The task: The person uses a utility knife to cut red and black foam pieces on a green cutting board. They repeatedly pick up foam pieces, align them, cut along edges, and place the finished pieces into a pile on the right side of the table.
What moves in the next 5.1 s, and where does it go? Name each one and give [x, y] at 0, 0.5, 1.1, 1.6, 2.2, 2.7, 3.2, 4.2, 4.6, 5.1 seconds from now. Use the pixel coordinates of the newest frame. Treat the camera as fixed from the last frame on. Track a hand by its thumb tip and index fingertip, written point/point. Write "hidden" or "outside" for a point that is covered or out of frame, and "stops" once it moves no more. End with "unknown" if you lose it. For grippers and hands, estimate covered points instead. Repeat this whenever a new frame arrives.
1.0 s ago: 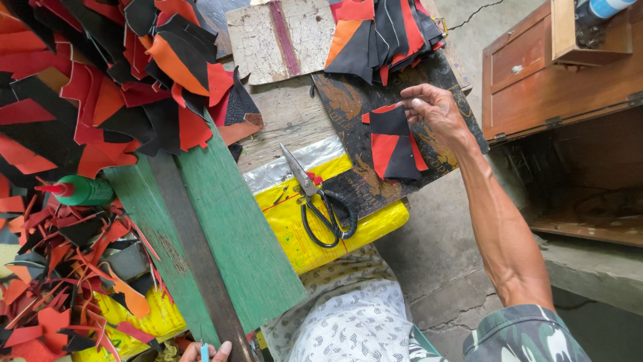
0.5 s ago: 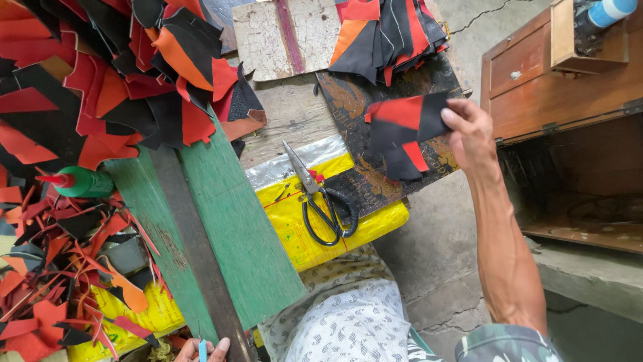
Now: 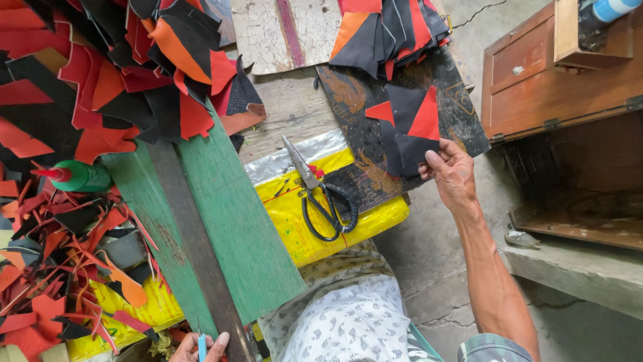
red and black foam piece: [410, 129] [399, 140] [356, 145] stops
orange, black and red foam piece: [185, 45] [185, 45] [185, 45] [185, 45] [186, 15] [235, 170] [235, 172] [267, 184] [271, 195] [251, 184]
light blue utility knife: [202, 347] [206, 344] [230, 323] [238, 323] [236, 322] [225, 335] [224, 336] stops
left hand: [223, 334]/[208, 342] [225, 335]/[211, 342] [247, 314]/[235, 323] [255, 311]/[242, 319] [252, 314]/[240, 322] [245, 328]/[233, 339] [243, 325]/[230, 339] stops
right hand: [428, 154]/[426, 143] [421, 163]/[423, 148] [373, 122]/[376, 122] [190, 48]/[197, 33] [193, 14]/[194, 15] [285, 195]/[277, 185] [265, 209]/[264, 197] [257, 170]/[256, 152] [266, 161]/[273, 163] [291, 186]/[288, 191]

